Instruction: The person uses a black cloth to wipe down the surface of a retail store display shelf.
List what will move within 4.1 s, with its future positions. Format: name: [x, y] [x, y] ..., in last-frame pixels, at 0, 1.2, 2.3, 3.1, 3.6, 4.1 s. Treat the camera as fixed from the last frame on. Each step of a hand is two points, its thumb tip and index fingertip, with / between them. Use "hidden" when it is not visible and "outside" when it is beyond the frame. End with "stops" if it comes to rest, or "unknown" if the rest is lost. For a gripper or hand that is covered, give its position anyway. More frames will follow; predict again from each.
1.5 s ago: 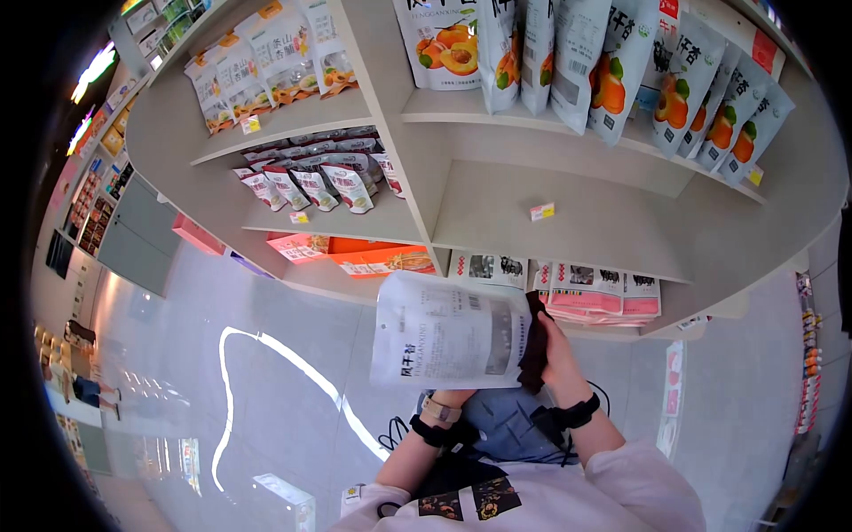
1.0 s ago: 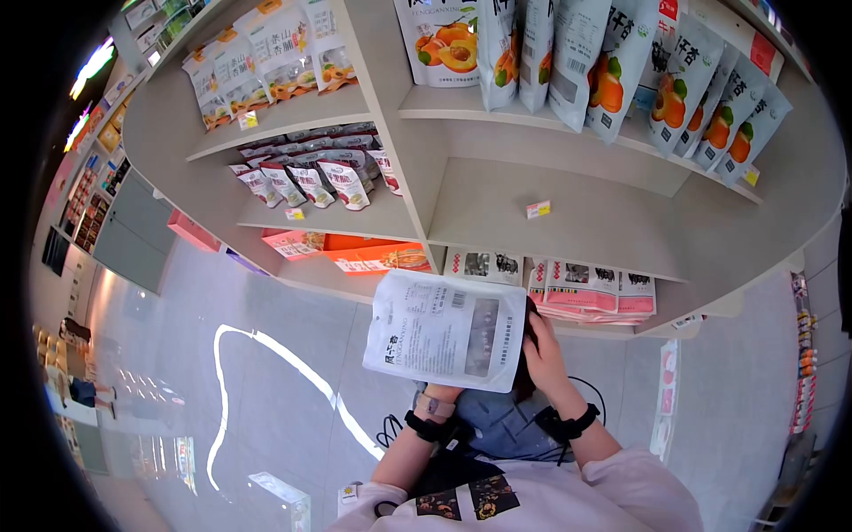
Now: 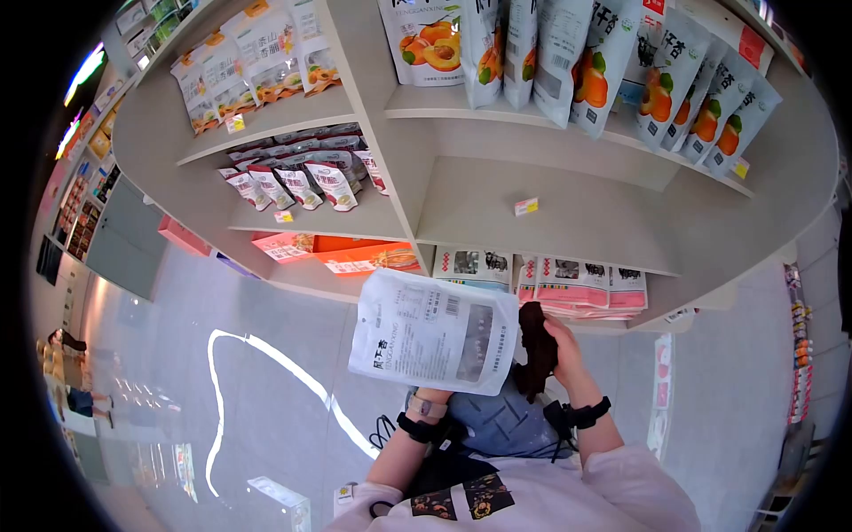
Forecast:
white dried apricot pouch: [434, 332] [455, 297] [458, 297] [473, 299] [487, 315] [478, 308]
black cloth: [535, 348] [527, 339] [569, 338] [548, 317] [542, 328] [535, 342]
left hand: [439, 334]/[457, 318] [453, 331]/[458, 314] [467, 339]/[468, 318] [478, 347]/[478, 323] [466, 344]/[471, 329] [434, 330]/[459, 302]
right hand: [541, 326]/[529, 317] [521, 330]/[525, 314] [578, 329]/[584, 322] [552, 306]/[562, 294] [525, 345]/[525, 320] [516, 366]/[519, 341]

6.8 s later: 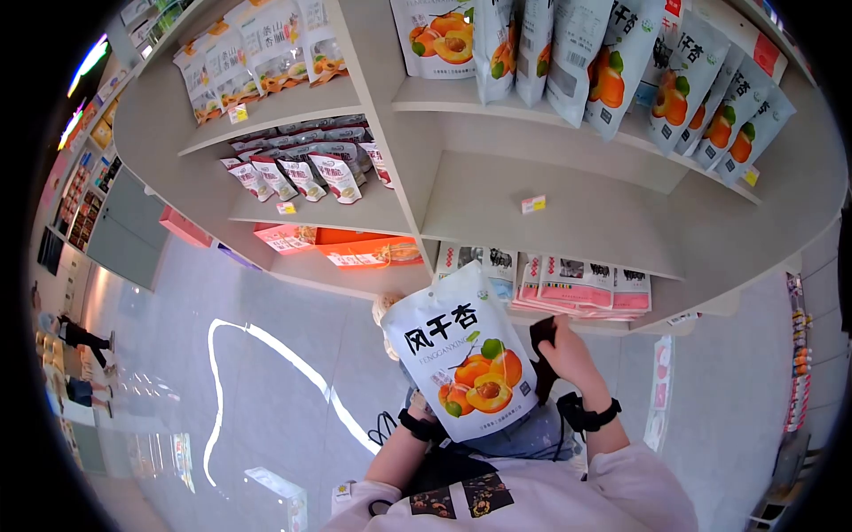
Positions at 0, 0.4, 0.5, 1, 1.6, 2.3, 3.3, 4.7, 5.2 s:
white dried apricot pouch: hidden hidden [465, 357] [467, 348] [486, 323] [408, 13] [427, 22] stops
black cloth: [543, 348] [537, 349] [524, 360] [532, 383] [519, 353] [446, 46] [457, 173] [470, 208] [467, 181]
right hand: [545, 342]/[556, 324] [542, 364]/[529, 358] [523, 379]/[514, 369] [472, 422]/[495, 368] [512, 377]/[506, 354] [425, 71]/[431, 39] [447, 149]/[442, 96] [445, 220]/[449, 202] [453, 190]/[451, 175]

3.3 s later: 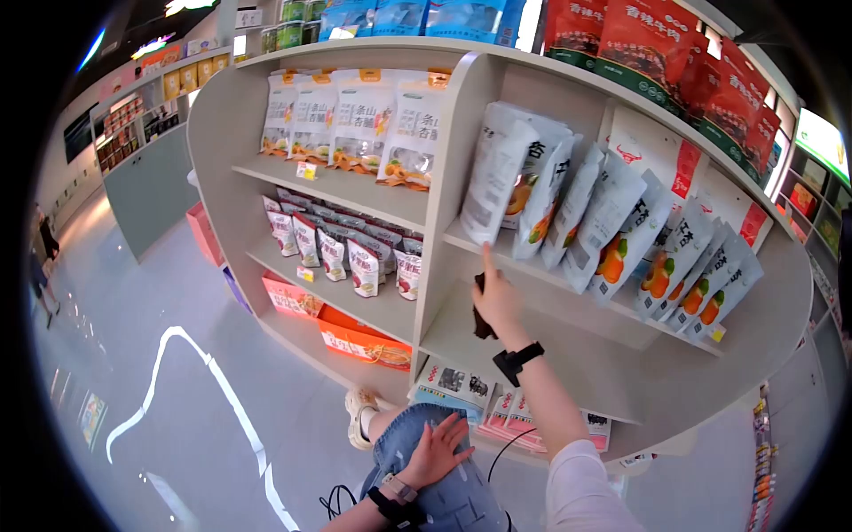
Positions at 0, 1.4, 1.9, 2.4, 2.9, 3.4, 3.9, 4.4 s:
black cloth: [481, 309] [469, 336] [472, 312] [480, 345] [476, 345] [478, 313] [478, 330] [483, 356]
left hand: [428, 423]/[458, 416] [452, 419]/[480, 423] [456, 414]/[481, 420] [451, 425]/[477, 425] [451, 426]/[476, 426] [459, 414]/[483, 419] [457, 418]/[483, 421] [450, 425]/[475, 425]
right hand: [478, 287]/[490, 245] [446, 340]/[453, 326] [458, 316]/[460, 303] [470, 355]/[467, 345] [460, 357]/[454, 339] [462, 324]/[457, 303] [459, 337]/[459, 323] [460, 369]/[461, 350]

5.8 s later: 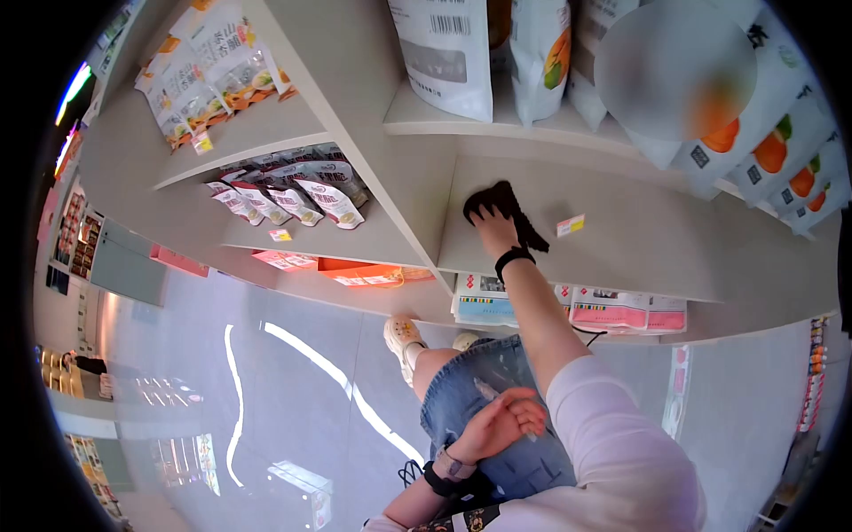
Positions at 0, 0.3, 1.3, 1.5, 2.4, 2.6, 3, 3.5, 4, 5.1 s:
black cloth: [502, 211] [511, 241] [507, 229] [499, 211] [524, 258] [525, 263] [522, 265] [517, 255] [509, 228] [524, 273]
right hand: [483, 230]/[473, 211] [494, 262]/[482, 243] [486, 246]/[481, 227] [483, 230]/[475, 208] [506, 278]/[498, 259] [504, 279]/[500, 264] [503, 278]/[501, 264] [495, 257]/[497, 243] [489, 224]/[493, 210] [494, 273]/[497, 270]

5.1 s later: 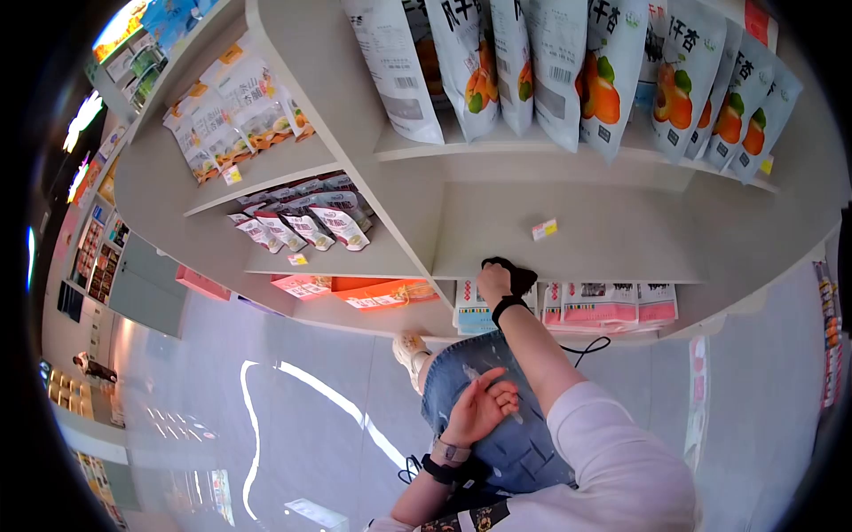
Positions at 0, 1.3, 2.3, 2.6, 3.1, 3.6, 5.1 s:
black cloth: [509, 277] [491, 254] [492, 258] [481, 240] [478, 228] [492, 265] [477, 236]
left hand: [473, 380]/[502, 370] [477, 374]/[504, 363] [488, 368]/[516, 360] [485, 368]/[516, 361] [484, 367]/[515, 359] [475, 385]/[506, 373] [480, 368]/[515, 362]
right hand: [482, 278]/[485, 276] [478, 284]/[478, 259] [473, 266]/[475, 253] [464, 247]/[465, 240] [467, 243]/[461, 231] [482, 289]/[476, 270] [467, 249]/[462, 237]

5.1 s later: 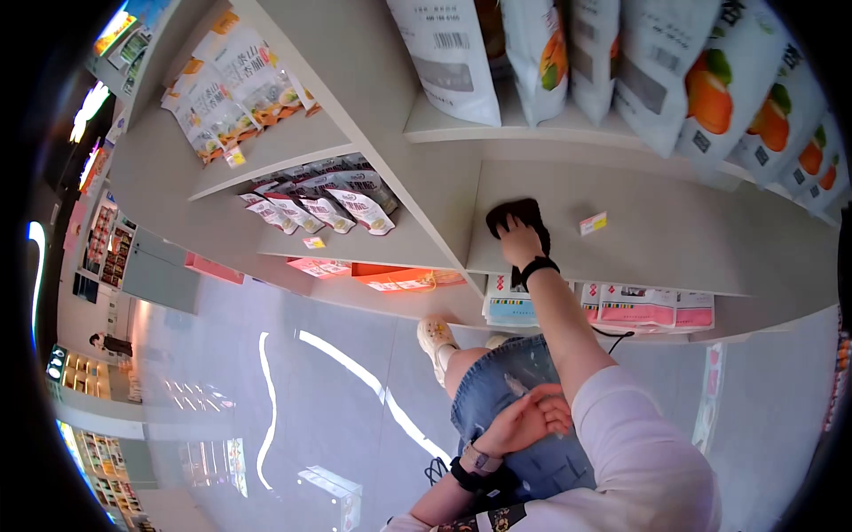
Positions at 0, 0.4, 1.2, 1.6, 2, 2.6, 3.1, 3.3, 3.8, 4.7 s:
black cloth: [518, 225] [535, 259] [508, 216] [503, 189] [508, 213] [538, 259] [519, 238] [531, 224] [538, 232] [536, 232]
left hand: [525, 395]/[563, 389] [522, 406]/[557, 395] [525, 395]/[551, 407] [526, 381]/[548, 400] [527, 385]/[551, 399] [577, 411]/[584, 402] [559, 237]/[547, 236] [550, 227]/[536, 224] [492, 228]/[489, 225] [549, 245]/[540, 255]
right hand: [506, 239]/[501, 225] [520, 277]/[517, 265] [493, 233]/[485, 211] [489, 197]/[483, 184] [494, 224]/[489, 213] [521, 276]/[518, 267] [543, 235]/[529, 214] [521, 240]/[514, 206] [514, 225]/[519, 201] [512, 211]/[521, 198]

